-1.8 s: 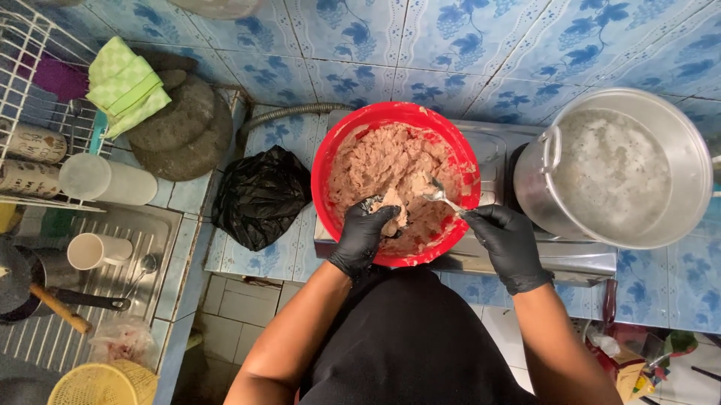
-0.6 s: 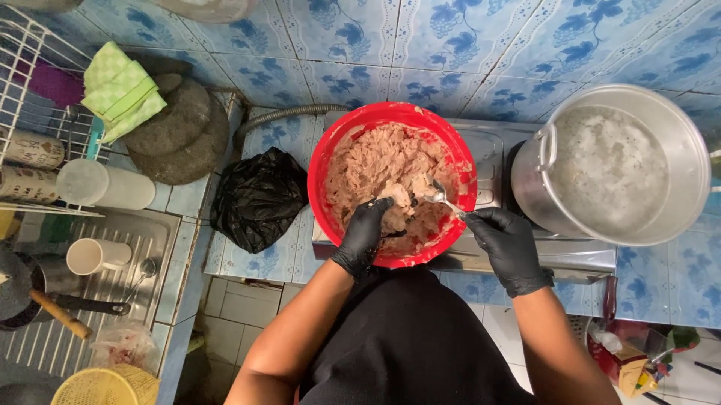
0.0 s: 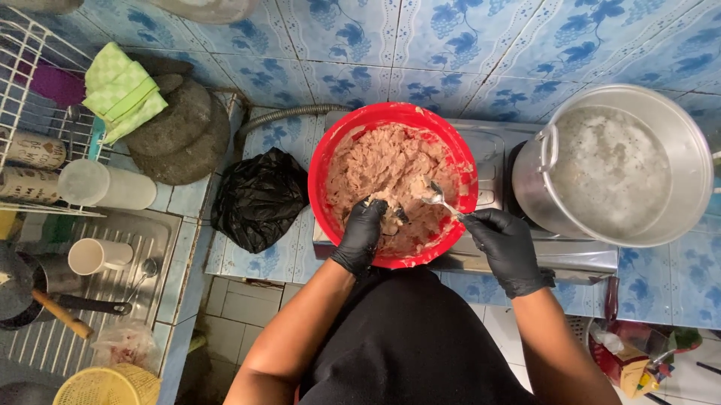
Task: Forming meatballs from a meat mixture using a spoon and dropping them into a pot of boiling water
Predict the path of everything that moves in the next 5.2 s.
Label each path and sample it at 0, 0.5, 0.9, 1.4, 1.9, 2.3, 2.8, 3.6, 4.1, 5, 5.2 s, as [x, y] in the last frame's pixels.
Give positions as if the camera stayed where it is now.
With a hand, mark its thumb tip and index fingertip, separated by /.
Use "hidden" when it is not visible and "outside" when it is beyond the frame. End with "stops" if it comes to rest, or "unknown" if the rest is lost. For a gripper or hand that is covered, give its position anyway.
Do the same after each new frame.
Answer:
metal spoon: [445, 204] [442, 204] [441, 204] [437, 204] [442, 203] [440, 203] [419, 219] [457, 203] [432, 206] [432, 187] [431, 189]
lump of pink meat mixture: [385, 210] [381, 209] [380, 203] [387, 198] [400, 200] [393, 211] [398, 219] [375, 209] [381, 210] [350, 214] [338, 215]
left hand: [385, 197]/[393, 196] [386, 199]/[394, 198] [396, 190]/[391, 189] [396, 193]/[385, 188] [395, 210]/[392, 200] [388, 189]/[393, 191] [385, 192]/[408, 194] [360, 198]/[390, 181] [360, 200]/[381, 185] [322, 181]/[352, 188] [310, 183]/[337, 185]
right hand: [465, 218]/[464, 225] [462, 219]/[462, 224] [460, 218]/[459, 222] [458, 220]/[457, 220] [462, 218]/[461, 220] [460, 218]/[458, 218] [443, 221]/[446, 216] [476, 210]/[479, 211] [456, 218]/[451, 222] [452, 213]/[443, 204] [448, 202]/[446, 209]

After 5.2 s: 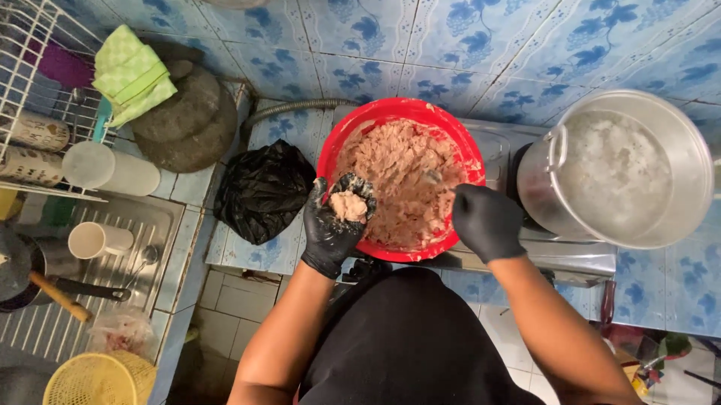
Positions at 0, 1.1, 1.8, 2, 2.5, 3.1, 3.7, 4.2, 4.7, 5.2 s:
metal spoon: [440, 183] [417, 197] [401, 197] [406, 206] [454, 205] [452, 228] [473, 183] [429, 162] [404, 174] [404, 173]
lump of pink meat mixture: [348, 206] [352, 200] [371, 198] [383, 215] [381, 212] [401, 209] [373, 212] [358, 225] stops
left hand: [322, 172]/[349, 176] [316, 170]/[353, 172] [338, 160]/[376, 187] [374, 187]/[400, 173] [370, 196]/[390, 181] [383, 183]/[413, 182] [367, 195]/[375, 186] [346, 205]/[360, 200] [342, 210]/[367, 199] [332, 211]/[357, 203]
right hand: [458, 197]/[455, 204] [436, 201]/[433, 208] [432, 215]/[425, 201] [431, 212]/[429, 205] [475, 216]/[474, 209] [476, 225]/[480, 222] [498, 198]/[495, 194] [446, 180]/[439, 171] [422, 187]/[415, 181] [424, 185]/[416, 183]

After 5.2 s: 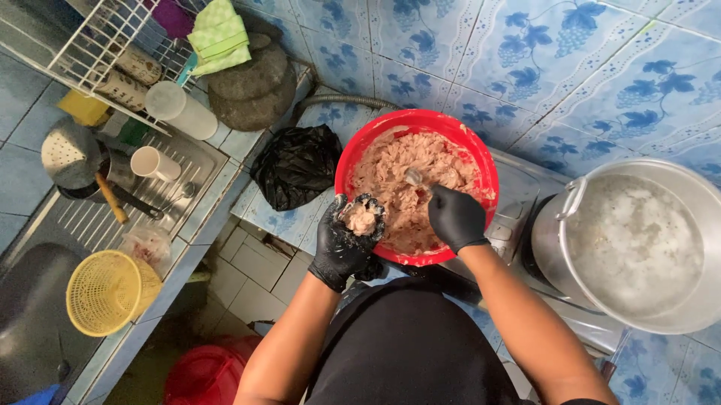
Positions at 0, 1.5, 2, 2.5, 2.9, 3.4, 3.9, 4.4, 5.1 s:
metal spoon: [419, 182] [442, 214] [435, 217] [432, 228] [444, 225] [460, 222] [463, 226] [462, 228] [467, 221]
lump of pink meat mixture: [360, 218] [391, 209] [410, 208] [423, 221] [416, 208] [424, 217] [420, 227] [435, 214] [427, 212]
left hand: [343, 197]/[368, 197] [374, 188]/[398, 189] [400, 181]/[426, 180] [415, 175]/[463, 182] [382, 163]/[444, 161] [418, 183]/[446, 188] [405, 178]/[433, 192] [409, 189]/[446, 161] [403, 169]/[453, 177]
right hand: [434, 199]/[429, 195] [472, 229]/[467, 218] [460, 244]/[449, 229] [465, 261]/[454, 245] [463, 265]/[458, 238] [488, 261]/[480, 239] [486, 266]/[476, 245] [483, 262]/[474, 240] [487, 264]/[483, 240]

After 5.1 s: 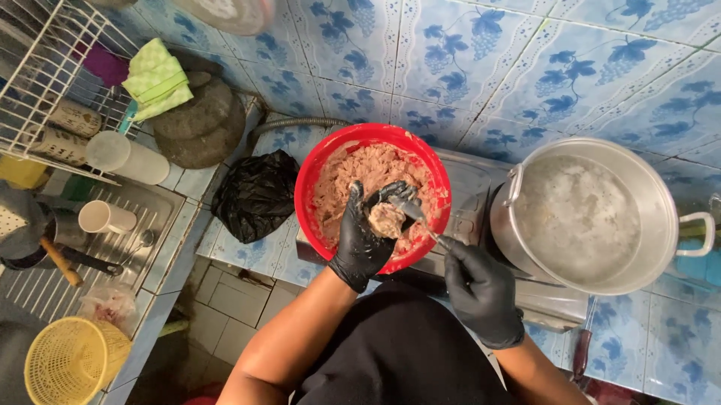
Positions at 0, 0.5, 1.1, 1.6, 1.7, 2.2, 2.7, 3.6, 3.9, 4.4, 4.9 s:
metal spoon: [422, 222] [420, 235] [415, 243] [407, 244] [415, 232] [398, 248] [405, 244] [424, 231] [406, 249] [424, 239] [408, 241]
lump of pink meat mixture: [386, 219] [402, 240] [386, 224] [387, 236] [404, 246] [386, 231] [384, 235] [385, 217] [377, 208] stops
left hand: [356, 183]/[405, 182] [379, 190]/[422, 209] [356, 185]/[399, 174] [367, 185]/[421, 193] [386, 192]/[426, 214] [357, 187]/[395, 201] [347, 191]/[391, 169] [355, 187]/[397, 180] [350, 187]/[387, 171] [366, 194]/[383, 190] [366, 193]/[384, 181]
right hand: [448, 259]/[440, 238] [447, 268]/[437, 250] [450, 271]/[440, 255] [437, 269]/[425, 250] [447, 265]/[437, 246] [427, 277]/[419, 257] [426, 276]/[413, 256] [456, 267]/[446, 246] [440, 275]/[433, 266] [456, 270]/[448, 254] [439, 276]/[429, 255]

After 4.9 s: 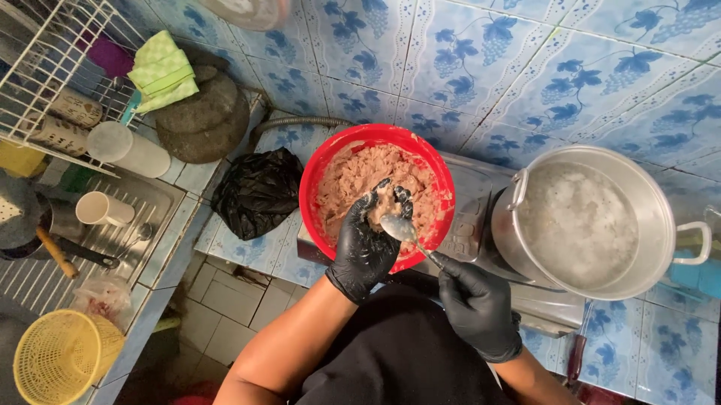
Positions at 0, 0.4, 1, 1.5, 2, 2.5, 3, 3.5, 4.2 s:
metal spoon: [415, 241] [414, 247] [409, 253] [419, 243] [423, 199] [415, 206] [412, 217] [415, 227] [429, 216]
lump of pink meat mixture: [384, 207] [382, 215] [384, 218] [386, 215] [394, 199] [379, 212] [390, 217] stops
left hand: [373, 191]/[391, 181] [368, 189]/[395, 187] [355, 195]/[390, 199] [366, 191]/[394, 202] [365, 172]/[402, 162] [357, 165]/[403, 167] [367, 177]/[407, 177] [357, 183]/[410, 170] [374, 186]/[404, 178]
right hand: [444, 277]/[435, 255] [445, 278]/[436, 260] [439, 284]/[430, 266] [452, 276]/[446, 258] [446, 237]/[438, 214] [441, 250]/[424, 221] [447, 249]/[428, 234] [439, 264]/[425, 233] [456, 252]/[445, 228]

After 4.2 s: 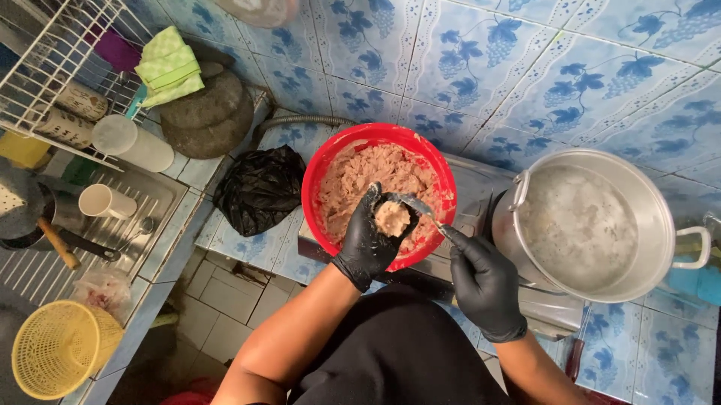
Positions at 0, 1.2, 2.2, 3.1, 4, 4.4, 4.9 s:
metal spoon: [430, 215] [423, 222] [437, 230] [428, 233] [413, 246] [427, 234] [446, 224]
lump of pink meat mixture: [392, 218] [387, 224] [387, 226] [386, 242] [392, 230] [398, 234] [394, 223]
left hand: [377, 184]/[406, 178] [367, 186]/[403, 172] [348, 188]/[406, 171] [348, 197]/[405, 178] [355, 178]/[401, 166] [388, 190]/[429, 213] [370, 183]/[416, 182]
right hand: [456, 251]/[446, 227] [448, 259]/[437, 234] [456, 265]/[451, 244] [455, 266]/[446, 246] [440, 269]/[430, 253] [455, 258]/[446, 246] [469, 257]/[468, 242]

